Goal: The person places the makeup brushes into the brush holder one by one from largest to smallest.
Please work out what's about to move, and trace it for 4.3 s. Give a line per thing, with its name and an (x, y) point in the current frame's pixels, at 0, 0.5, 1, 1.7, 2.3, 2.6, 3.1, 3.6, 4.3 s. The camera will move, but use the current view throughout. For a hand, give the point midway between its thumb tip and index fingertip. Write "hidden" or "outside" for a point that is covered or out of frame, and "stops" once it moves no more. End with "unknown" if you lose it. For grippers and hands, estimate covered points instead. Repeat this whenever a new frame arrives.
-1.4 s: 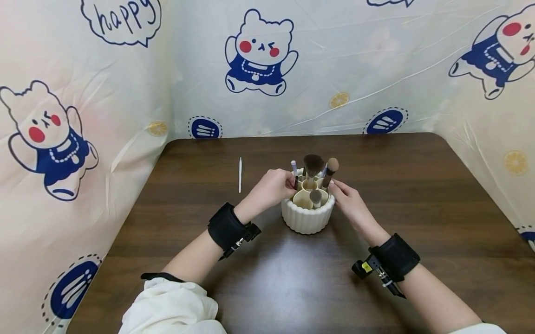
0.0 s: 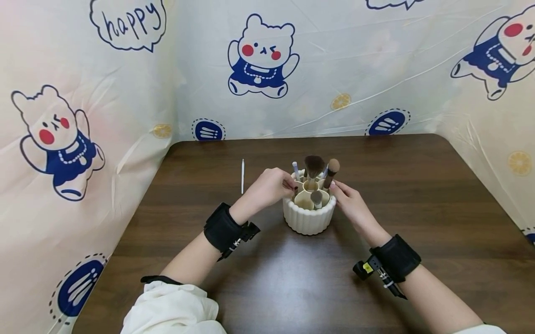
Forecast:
left hand: (286, 191) (272, 183) (280, 177) (273, 192) (271, 191) (274, 195) (272, 189) (242, 163) (235, 166)

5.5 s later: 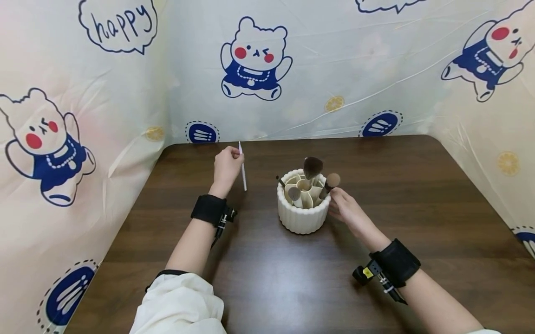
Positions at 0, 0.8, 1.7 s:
slim pale lilac makeup brush: (242, 166) (278, 170) hidden
left hand: (233, 154) (268, 164) (282, 195)

